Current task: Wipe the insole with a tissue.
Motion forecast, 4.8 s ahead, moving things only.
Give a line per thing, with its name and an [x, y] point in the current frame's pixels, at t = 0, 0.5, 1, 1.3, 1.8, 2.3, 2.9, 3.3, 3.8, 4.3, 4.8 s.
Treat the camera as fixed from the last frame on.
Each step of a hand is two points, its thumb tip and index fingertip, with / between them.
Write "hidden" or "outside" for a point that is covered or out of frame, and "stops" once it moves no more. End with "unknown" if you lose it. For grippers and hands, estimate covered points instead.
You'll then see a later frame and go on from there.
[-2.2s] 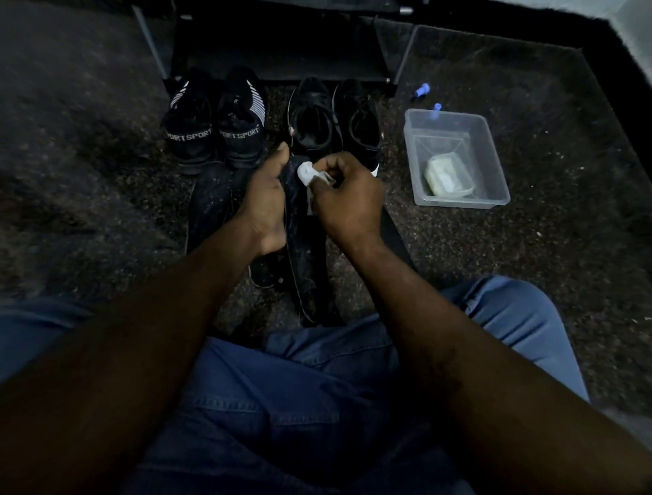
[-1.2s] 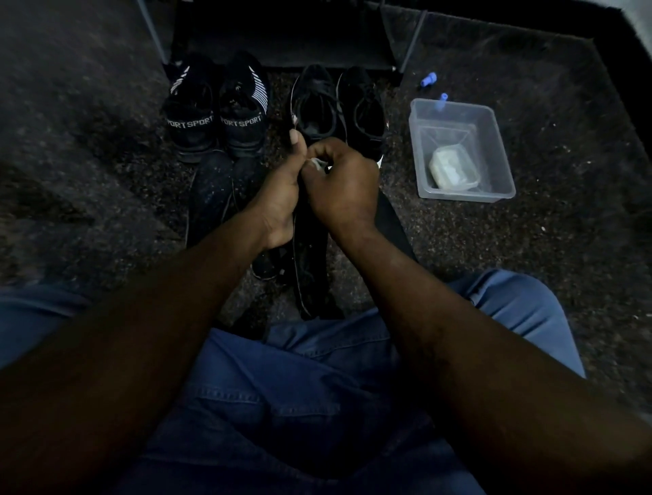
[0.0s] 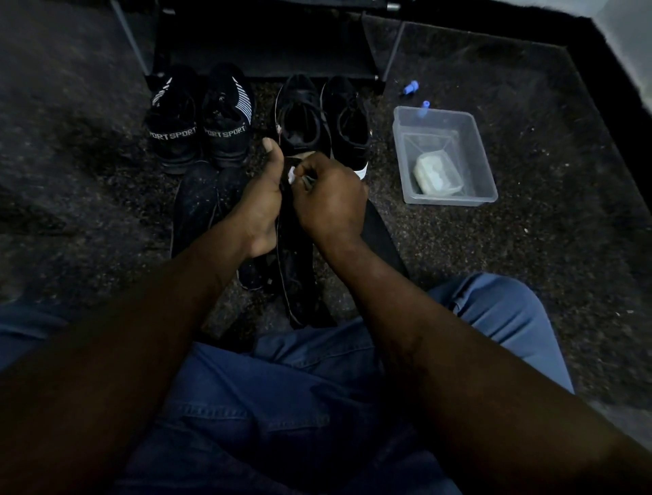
black insole: [294, 245] [294, 247] [297, 246] [299, 246] [306, 245] [294, 235] [294, 223] [296, 249] [303, 219] [299, 218] [307, 243]
crumpled white tissue: [293, 176] [288, 172] [292, 168] [283, 162] [286, 160] [277, 175] [303, 162] [258, 157] [293, 161] [287, 166] [269, 161]
left hand: [270, 139]/[317, 168] [270, 141]/[316, 171] [268, 138]/[315, 165] [267, 137]/[315, 167] [275, 135]/[307, 165] [247, 127]/[302, 148] [250, 119]/[310, 147] [247, 118]/[306, 139] [250, 118]/[307, 138] stops
right hand: [295, 175]/[297, 173] [291, 173]/[291, 175] [293, 166]/[297, 168] [289, 162]/[287, 160] [291, 159]/[284, 157] [286, 173]/[283, 170] [305, 148]/[303, 156] [265, 166]/[255, 156] [297, 161]/[297, 162] [294, 172]/[293, 166] [280, 166]/[273, 158]

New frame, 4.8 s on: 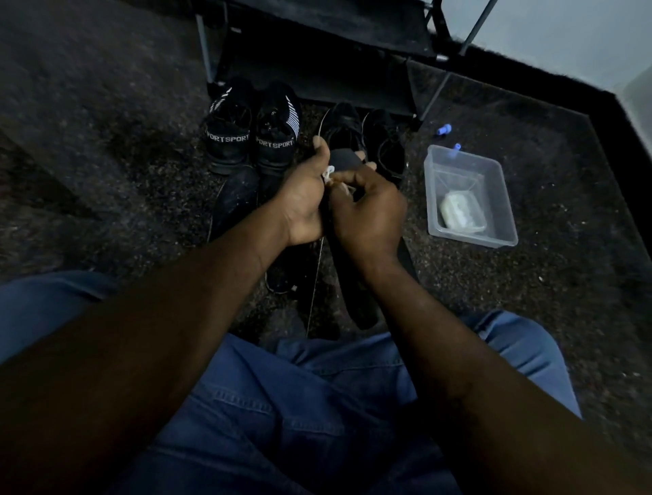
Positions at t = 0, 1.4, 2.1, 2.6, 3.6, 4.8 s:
black insole: [343, 255] [353, 255] [337, 259] [340, 198] [334, 220] [340, 227]
crumpled white tissue: [329, 176] [354, 162] [334, 172] [324, 206] [363, 208] [352, 194]
left hand: [318, 138]/[358, 163] [331, 148]/[369, 175] [320, 141]/[363, 172] [314, 138]/[362, 174] [331, 138]/[370, 173] [333, 145]/[378, 178]
right hand: [338, 181]/[332, 173] [356, 174]/[349, 170] [334, 194]/[330, 188] [327, 229]/[318, 215] [370, 214]/[368, 213] [361, 201]/[356, 200]

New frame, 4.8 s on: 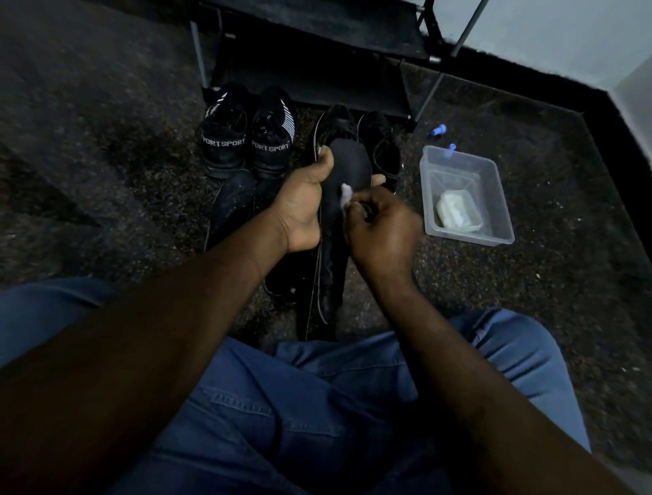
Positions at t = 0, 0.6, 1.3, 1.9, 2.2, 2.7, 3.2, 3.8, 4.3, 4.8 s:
black insole: [335, 230] [337, 225] [341, 221] [343, 222] [342, 179] [352, 230] [342, 232] [325, 248] [320, 244] [332, 241]
crumpled white tissue: [346, 196] [351, 197] [356, 190] [366, 185] [323, 191] [382, 165] [350, 170] [324, 196] [323, 193] [343, 174]
left hand: [326, 149]/[371, 180] [327, 150]/[372, 179] [325, 148]/[371, 180] [328, 152]/[372, 181] [325, 155]/[365, 178] [334, 156]/[370, 179] [339, 161]/[370, 182] [310, 145]/[362, 174] [299, 139]/[350, 157] [329, 142]/[361, 176]
right hand: [355, 203]/[350, 202] [358, 205]/[355, 203] [366, 201]/[364, 197] [370, 188]/[373, 191] [325, 206]/[321, 201] [390, 176]/[386, 172] [362, 175]/[356, 169] [331, 207]/[326, 196] [327, 204]/[332, 228] [348, 181]/[344, 179]

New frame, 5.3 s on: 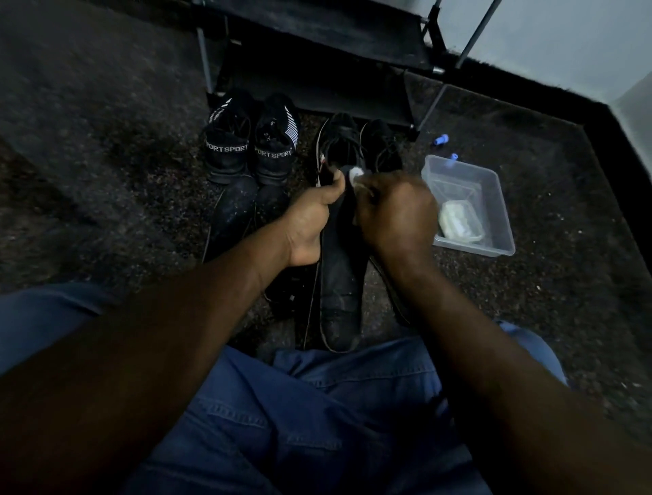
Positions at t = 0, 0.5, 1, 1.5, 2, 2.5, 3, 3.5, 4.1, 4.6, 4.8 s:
black insole: [342, 257] [337, 243] [346, 222] [351, 200] [341, 220] [344, 192] [357, 170] [349, 187] [336, 174] [347, 178] [346, 177]
crumpled white tissue: [357, 178] [360, 217] [369, 214] [383, 200] [350, 179] [322, 227] [333, 192] [326, 222] [322, 254] [357, 198] [360, 191]
left hand: [346, 173]/[370, 198] [328, 164]/[367, 192] [346, 165]/[376, 193] [344, 167]/[373, 190] [329, 154]/[367, 173] [308, 148]/[361, 178] [321, 153]/[366, 182] [315, 153]/[364, 187] [305, 134]/[358, 164] [338, 152]/[372, 175] [331, 152]/[366, 165]
right hand: [359, 175]/[360, 182] [367, 226]/[363, 216] [373, 222]/[370, 218] [393, 206]/[393, 201] [354, 190]/[350, 169] [329, 250]/[319, 235] [339, 200]/[332, 186] [327, 223]/[319, 210] [333, 261]/[325, 253] [365, 201]/[363, 196] [371, 193]/[369, 174]

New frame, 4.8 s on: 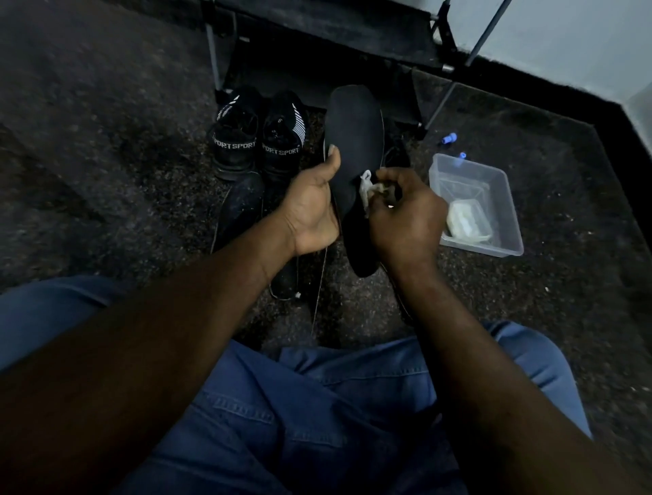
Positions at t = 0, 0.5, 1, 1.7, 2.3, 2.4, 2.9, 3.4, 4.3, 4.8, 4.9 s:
black insole: [354, 176] [359, 171] [360, 180] [358, 180] [361, 204] [361, 205] [353, 207] [360, 193] [349, 218] [341, 216] [349, 217]
crumpled white tissue: [368, 189] [344, 192] [343, 200] [368, 197] [378, 183] [374, 186] [370, 181] [351, 211] [384, 162] [347, 202] [372, 180]
left hand: [339, 150]/[374, 164] [336, 155]/[379, 185] [337, 161]/[378, 193] [337, 165]/[377, 187] [354, 169]/[376, 186] [349, 170]/[375, 186] [349, 166]/[373, 183] [343, 167]/[368, 182] [356, 164]/[352, 171] [346, 161]/[343, 163] [355, 164]/[350, 169]
right hand: [379, 191]/[377, 172] [350, 208]/[353, 205] [348, 218]/[347, 210] [378, 211]/[377, 200] [389, 196]/[380, 178] [386, 204]/[374, 185] [382, 194]/[374, 174] [363, 222]/[356, 212] [396, 166]/[386, 147] [366, 216]/[347, 197] [384, 194]/[372, 169]

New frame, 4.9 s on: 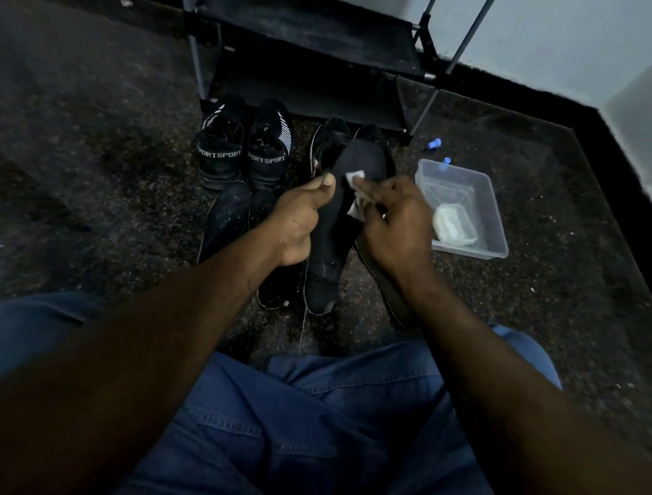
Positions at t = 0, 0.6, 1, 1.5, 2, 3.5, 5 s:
black insole: [335, 225] [336, 225] [332, 212] [335, 207] [349, 196] [341, 181] [344, 185]
crumpled white tissue: [357, 188] [363, 195] [333, 233] [344, 234] [347, 226] [345, 205] [334, 212]
left hand: [340, 172]/[336, 176] [333, 177]/[333, 180] [319, 172]/[332, 173] [324, 164]/[346, 179] [343, 185]/[367, 204] [324, 165]/[360, 182] [324, 168]/[360, 185]
right hand: [369, 201]/[356, 177] [377, 214]/[361, 188] [356, 253]/[334, 227] [352, 240]/[343, 224] [354, 234]/[348, 216] [352, 217]/[347, 200] [338, 229]/[337, 217]

